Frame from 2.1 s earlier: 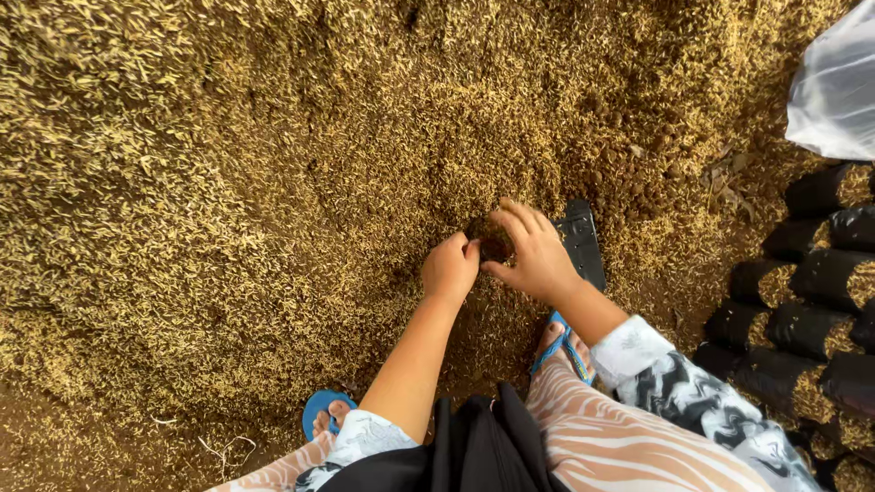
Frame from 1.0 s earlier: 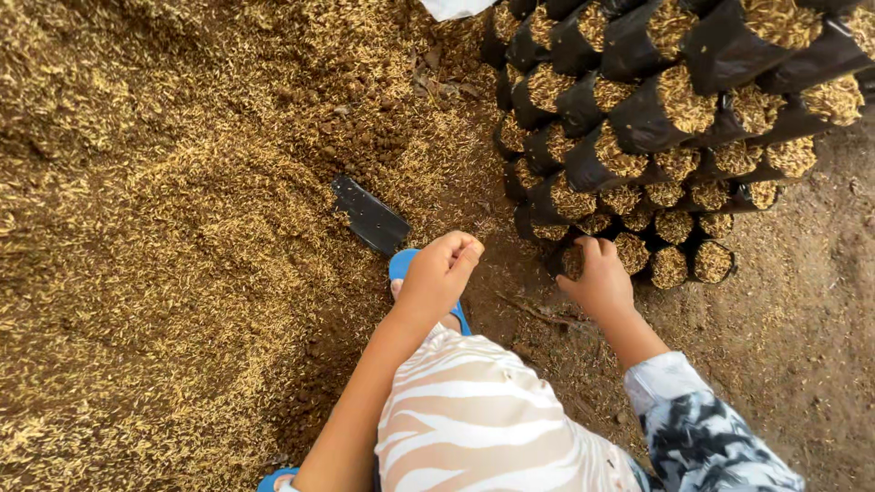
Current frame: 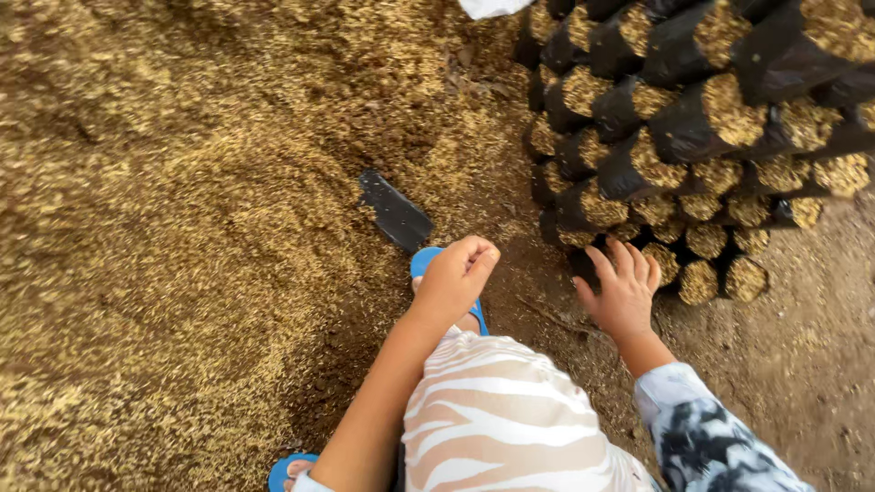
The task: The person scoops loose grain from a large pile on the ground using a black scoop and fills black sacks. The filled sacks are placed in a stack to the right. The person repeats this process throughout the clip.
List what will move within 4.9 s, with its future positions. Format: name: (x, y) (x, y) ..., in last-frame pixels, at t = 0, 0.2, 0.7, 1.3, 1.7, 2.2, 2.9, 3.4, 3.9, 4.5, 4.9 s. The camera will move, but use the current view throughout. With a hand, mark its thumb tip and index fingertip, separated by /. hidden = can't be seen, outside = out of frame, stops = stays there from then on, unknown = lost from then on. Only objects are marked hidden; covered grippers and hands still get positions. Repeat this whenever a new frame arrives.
small black plastic bag: (399, 216) (399, 216) (393, 203) (384, 210) (347, 240) (326, 245) (329, 245) (316, 249) (334, 246) (359, 227) (337, 234)
left hand: (494, 256)/(492, 254) (480, 244)/(480, 245) (401, 247)/(402, 247) (388, 231)/(386, 235) (344, 241)/(353, 244) (321, 252)/(327, 261) (308, 255)/(304, 255) (325, 262)/(306, 255) (330, 259)/(315, 256) (309, 245)/(313, 237) (310, 258)/(316, 256)
right hand: (578, 280)/(590, 249) (527, 266)/(529, 242) (403, 222)/(404, 209) (386, 207)/(392, 202) (346, 225)/(351, 219) (347, 240)/(350, 244) (353, 226)/(352, 214) (339, 243)/(331, 217) (359, 242)/(351, 218) (371, 222)/(367, 218) (371, 218)/(367, 217)

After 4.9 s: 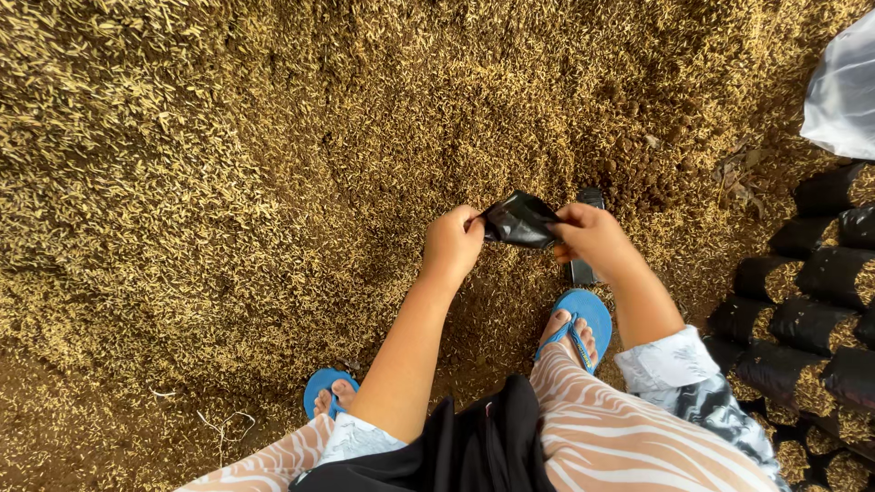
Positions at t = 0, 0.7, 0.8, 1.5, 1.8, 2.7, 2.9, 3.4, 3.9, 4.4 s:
small black plastic bag: (521, 221) (518, 222) (524, 234) (533, 215) (511, 228) (525, 231) (522, 229) (509, 225) (459, 237) (490, 239)
left hand: (481, 223)/(484, 225) (480, 219)/(480, 220) (487, 225)/(488, 227) (489, 206)/(490, 207) (493, 214)/(478, 209) (496, 215)/(488, 207) (494, 216)/(489, 210) (514, 240)/(496, 216) (435, 223)/(429, 225) (470, 227)/(463, 224)
right hand: (556, 228)/(549, 224) (535, 227)/(537, 232) (532, 230)/(532, 235) (512, 242)/(510, 223) (500, 268)/(495, 251) (554, 206)/(526, 208) (564, 192)/(520, 198) (532, 199)/(490, 216) (483, 203)/(488, 170) (510, 202)/(500, 181)

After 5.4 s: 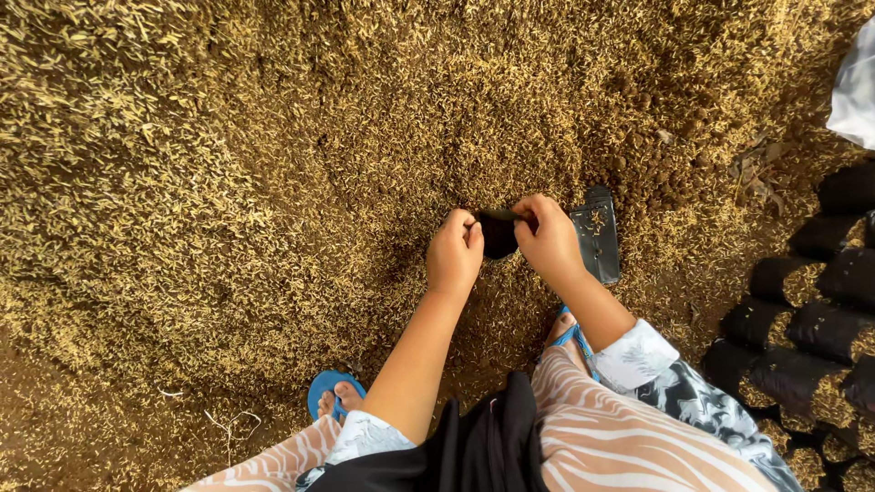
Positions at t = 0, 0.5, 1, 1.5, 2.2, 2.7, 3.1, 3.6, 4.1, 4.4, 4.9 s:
small black plastic bag: (499, 234) (502, 239) (504, 238) (501, 236) (504, 233) (511, 234) (506, 232) (521, 228) (518, 224) (510, 233) (511, 240)
left hand: (478, 226)/(470, 228) (487, 239)/(474, 238) (491, 239)/(483, 240) (486, 235)/(483, 235) (483, 239)/(478, 239) (495, 213)/(494, 210) (489, 236)/(479, 239) (509, 234)/(508, 236) (500, 234)/(497, 238) (498, 242)/(494, 244) (496, 213)/(499, 209)
right hand: (520, 225)/(521, 211) (464, 166)/(478, 111) (491, 178)/(492, 158) (518, 239)/(508, 219) (524, 211)/(503, 197) (513, 231)/(505, 213) (536, 229)/(536, 212) (532, 266)/(512, 236) (521, 272)/(505, 241) (514, 279)/(503, 253) (524, 252)/(541, 236)

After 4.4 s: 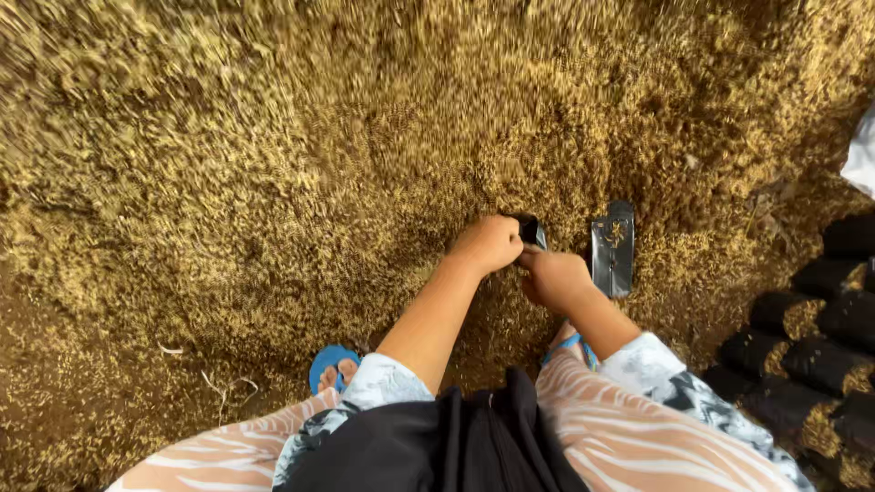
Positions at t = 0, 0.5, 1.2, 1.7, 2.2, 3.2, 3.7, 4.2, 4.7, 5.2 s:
left hand: (515, 243)/(511, 246) (516, 216)/(519, 212) (511, 224)/(509, 230) (514, 225)/(513, 222) (510, 237)/(494, 232) (510, 257)/(510, 283) (499, 251)/(492, 267) (510, 267)/(495, 280) (515, 261)/(503, 273) (509, 261)/(501, 268)
right hand: (524, 282)/(517, 256) (537, 257)/(555, 244) (534, 270)/(523, 237) (533, 269)/(525, 247) (555, 246)/(530, 197) (542, 228)/(537, 214) (542, 212)/(554, 206) (530, 180)/(540, 131) (542, 207)/(549, 192) (534, 261)/(513, 245)

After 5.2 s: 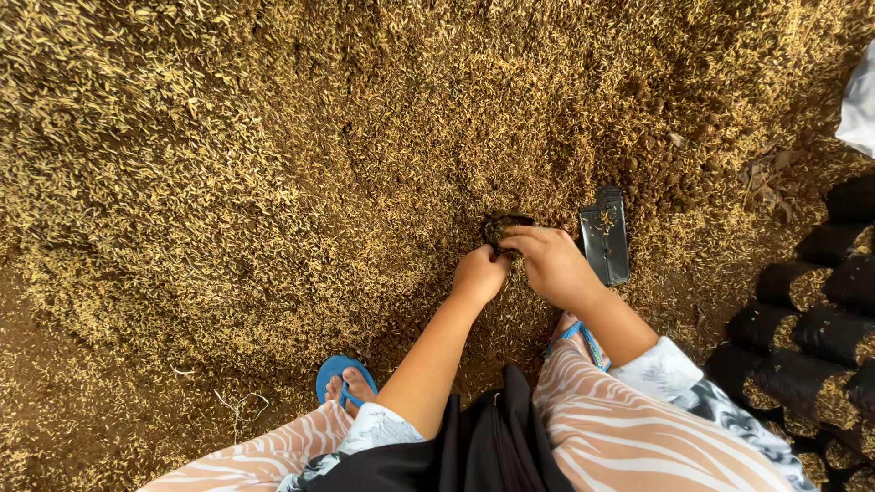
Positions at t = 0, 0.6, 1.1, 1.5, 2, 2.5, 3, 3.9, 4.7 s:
right hand: (529, 256)/(506, 241) (538, 237)/(516, 223) (546, 204)/(529, 177) (550, 222)/(523, 202) (522, 230)/(520, 213) (534, 278)/(509, 239) (537, 254)/(510, 230) (499, 192)/(503, 175) (531, 276)/(505, 236)

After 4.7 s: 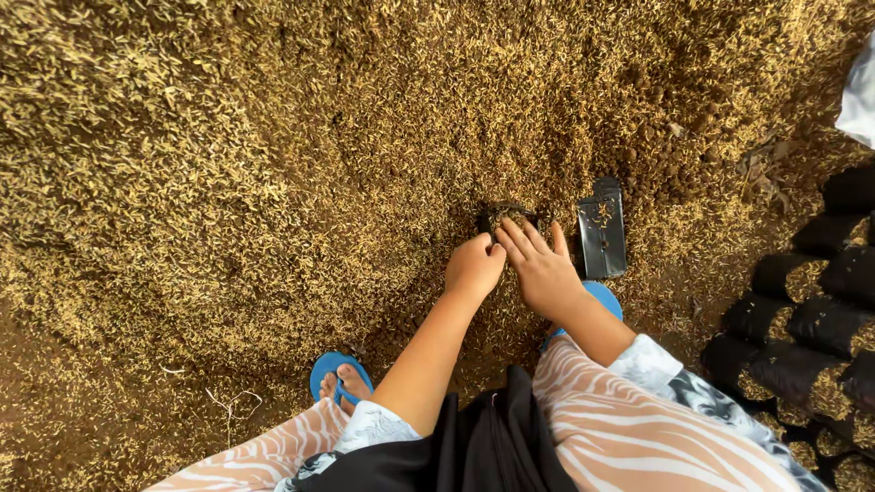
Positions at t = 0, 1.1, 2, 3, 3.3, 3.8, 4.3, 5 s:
left hand: (499, 248)/(491, 258) (498, 242)/(487, 262) (498, 244)/(490, 261) (495, 213)/(489, 211) (495, 215)/(491, 215) (500, 224)/(482, 213) (497, 236)/(478, 217) (480, 265)/(478, 261)
right hand: (527, 268)/(501, 228) (563, 230)/(561, 206) (512, 235)/(510, 214) (509, 211)/(519, 201) (516, 216)/(525, 201) (515, 230)/(539, 222) (514, 235)/(539, 213) (449, 216)/(428, 196)

